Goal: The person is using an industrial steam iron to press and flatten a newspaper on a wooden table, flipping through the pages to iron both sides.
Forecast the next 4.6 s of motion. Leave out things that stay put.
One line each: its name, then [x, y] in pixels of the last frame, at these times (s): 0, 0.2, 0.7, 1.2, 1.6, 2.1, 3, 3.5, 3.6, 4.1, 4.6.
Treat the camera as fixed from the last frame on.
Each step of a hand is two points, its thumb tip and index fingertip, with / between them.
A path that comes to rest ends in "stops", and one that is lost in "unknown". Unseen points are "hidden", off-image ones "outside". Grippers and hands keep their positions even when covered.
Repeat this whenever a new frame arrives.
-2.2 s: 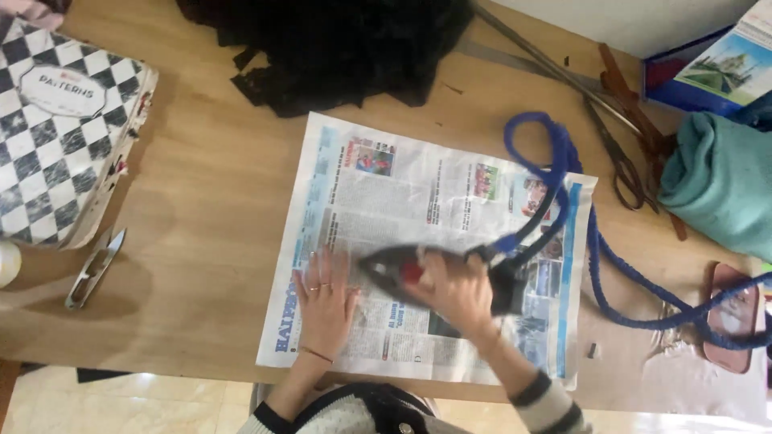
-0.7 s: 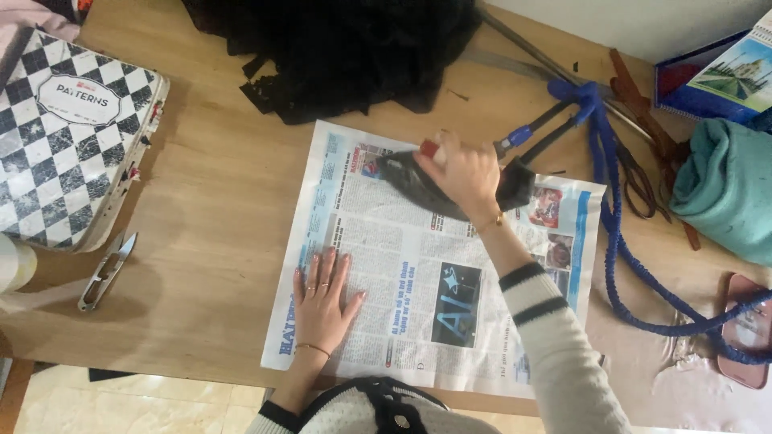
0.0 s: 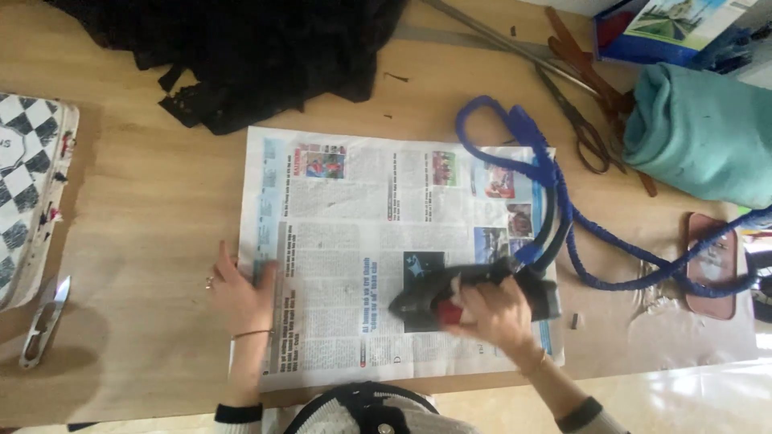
black steam iron with red handle: [473, 301] [489, 259] [484, 215] [474, 319] [516, 228] [517, 221] [489, 206] [479, 260] [488, 293] [481, 255] [485, 281]
newspaper: [398, 256] [396, 259] [371, 251] [375, 265] [370, 259] [364, 263] [356, 258] stops
left hand: [276, 263]/[222, 242] [266, 254]/[237, 250] [225, 234]/[213, 243] [279, 279]/[263, 244] [416, 402]/[437, 342] [420, 403]/[437, 363] [392, 388]/[419, 372] [398, 382]/[409, 374] [397, 382]/[408, 378] [412, 390]/[407, 382] [420, 383]/[420, 369]
right hand: [442, 331]/[463, 297] [461, 262]/[485, 242] [452, 212]/[470, 192] [443, 344]/[458, 306] [495, 208]/[514, 196] [496, 211]/[505, 189] [460, 189]/[481, 180] [449, 268]/[466, 242] [458, 312]/[475, 280] [457, 259]/[481, 228] [466, 285]/[483, 260]

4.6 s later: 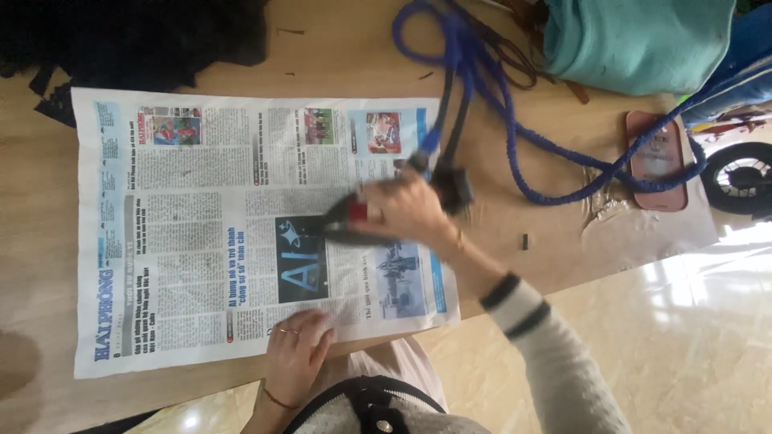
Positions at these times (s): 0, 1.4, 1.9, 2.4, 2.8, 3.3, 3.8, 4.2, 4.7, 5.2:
black steam iron with red handle: [386, 215] [406, 250] stops
reddish iron rest pad: [656, 160] [674, 161] [712, 270] [599, 333] [584, 352] [563, 315] [554, 277] [572, 225] [573, 212] [585, 210]
blue fabric-wrapped iron hose: [510, 127] [510, 127] [510, 127] [510, 127] [510, 127] [501, 189] [496, 124] [465, 59] stops
left hand: [332, 329]/[328, 315] [393, 268]/[376, 249] [406, 263]/[385, 246] [447, 289]/[433, 254] [587, 258]/[596, 214] [576, 251]/[567, 205] [558, 155]/[566, 138] [534, 133]/[538, 128] [514, 255]/[512, 242] [474, 314]/[467, 315]
right hand: [351, 219]/[367, 190] [722, 178]/[705, 178] [731, 318]/[734, 316] [638, 391]/[631, 378] [615, 416]/[611, 411] [604, 372]/[595, 368] [584, 335]/[581, 334] [592, 278]/[590, 278] [606, 260]/[596, 271] [529, 235]/[530, 218]

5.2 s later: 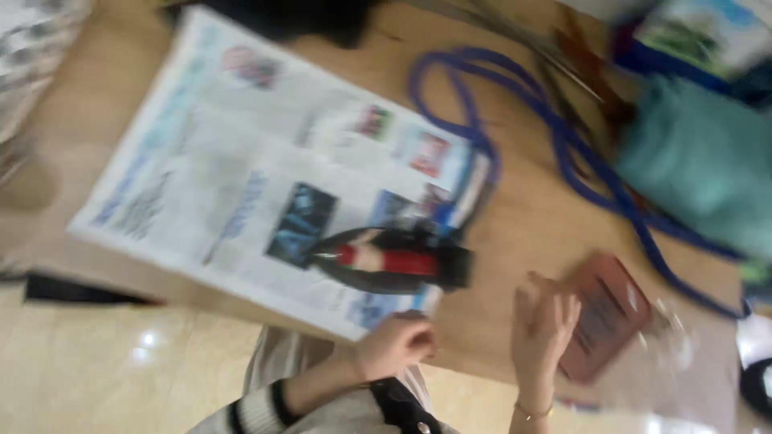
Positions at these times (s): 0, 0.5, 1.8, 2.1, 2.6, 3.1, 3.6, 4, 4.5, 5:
black steam iron with red handle: [388, 260] [399, 256] [407, 267] [412, 244] [418, 323] [435, 169] [395, 224] [362, 191] [347, 138] [335, 248]
left hand: [432, 345]/[426, 343] [80, 306]/[82, 310] [282, 273]/[283, 251] [306, 297]/[314, 262] [296, 316]/[305, 257] [296, 319]/[301, 256] [303, 304]/[301, 263] [297, 297]/[297, 264] [266, 298]/[270, 267] [159, 268]/[139, 257]
right hand: [520, 294]/[528, 278] [382, 265]/[388, 225] [372, 282]/[390, 251] [372, 252]/[396, 220] [369, 345]/[394, 309] [408, 139]/[441, 128] [370, 222]/[386, 191] [343, 166]/[361, 139] [316, 113]/[350, 108] [293, 269]/[317, 229]

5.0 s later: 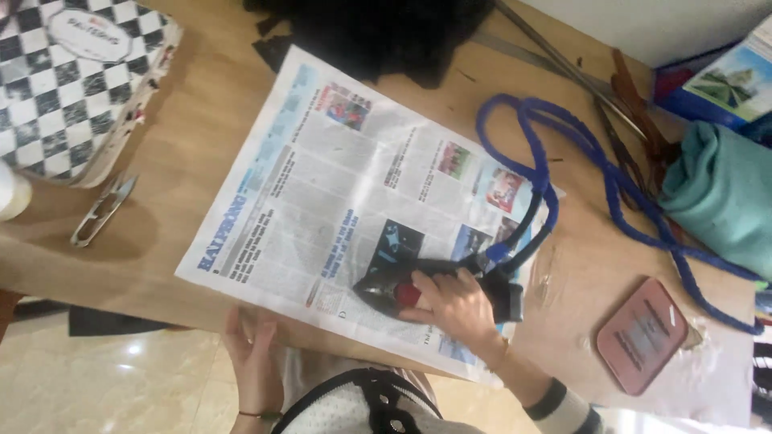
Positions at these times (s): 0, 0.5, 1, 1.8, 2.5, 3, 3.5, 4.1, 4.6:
black steam iron with red handle: [437, 293] [489, 296] [644, 347] [641, 356] [641, 356] [641, 356] [629, 322] [508, 279] [347, 258]
newspaper: [368, 217] [373, 215] [376, 236] [343, 204] [345, 168] [333, 197] [327, 186] stops
left hand: [273, 320]/[241, 306] [320, 311]/[321, 305] [333, 290]/[325, 281] [302, 171]/[309, 143] [382, 275]/[393, 280] [365, 285]/[378, 236] [366, 285]/[380, 235] [365, 276]/[375, 251] [251, 263]/[246, 223]
right hand: [399, 315]/[420, 276] [474, 282]/[475, 287] [645, 325]/[650, 321] [464, 282]/[469, 245] [340, 294]/[345, 277] [518, 350]/[551, 346] [628, 301]/[648, 302] [493, 252]/[511, 215] [318, 271]/[321, 222]

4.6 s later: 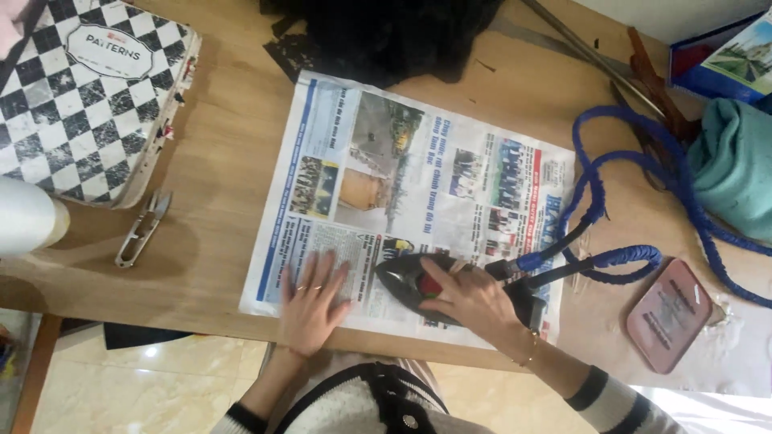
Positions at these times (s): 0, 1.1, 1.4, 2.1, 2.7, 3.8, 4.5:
black steam iron with red handle: [456, 293] [319, 296] [303, 282] [336, 253] [364, 236] [382, 106] [399, 185]
pile of black lace fabric: [380, 39] [380, 39] [380, 39] [380, 39] [380, 39] outside [352, 16]
left hand: [353, 297]/[350, 261] [231, 326]/[219, 308] [215, 322]/[209, 309] [240, 291]/[235, 281] [380, 106]/[391, 88] [324, 40]/[320, 33] [341, 126]/[341, 87]
right hand: [422, 304]/[426, 258] [285, 335]/[282, 287] [257, 310]/[263, 267] [292, 264]/[303, 226] [324, 261]/[338, 223] [350, 88]/[373, 77] [371, 177]/[394, 162]

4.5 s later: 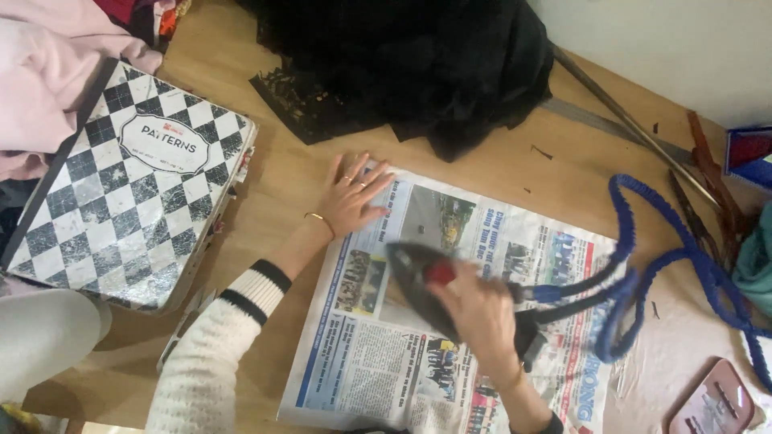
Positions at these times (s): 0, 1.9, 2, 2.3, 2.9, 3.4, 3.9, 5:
black steam iron with red handle: [458, 299] [555, 314] [558, 315] [513, 415] [546, 412] [605, 351] [613, 283] [606, 411]
left hand: [392, 213]/[396, 173] [427, 409]/[432, 373] [426, 409]/[431, 374] [418, 412]/[406, 367] outside/[440, 388] [462, 431]/[468, 388] outside/[472, 388] outside/[474, 422]
right hand: [428, 287]/[451, 266] [529, 285]/[547, 275] [524, 296]/[544, 287] [467, 429]/[493, 404] [525, 406]/[529, 365] [589, 329]/[590, 306] [598, 254]/[599, 234] [572, 386]/[599, 383]

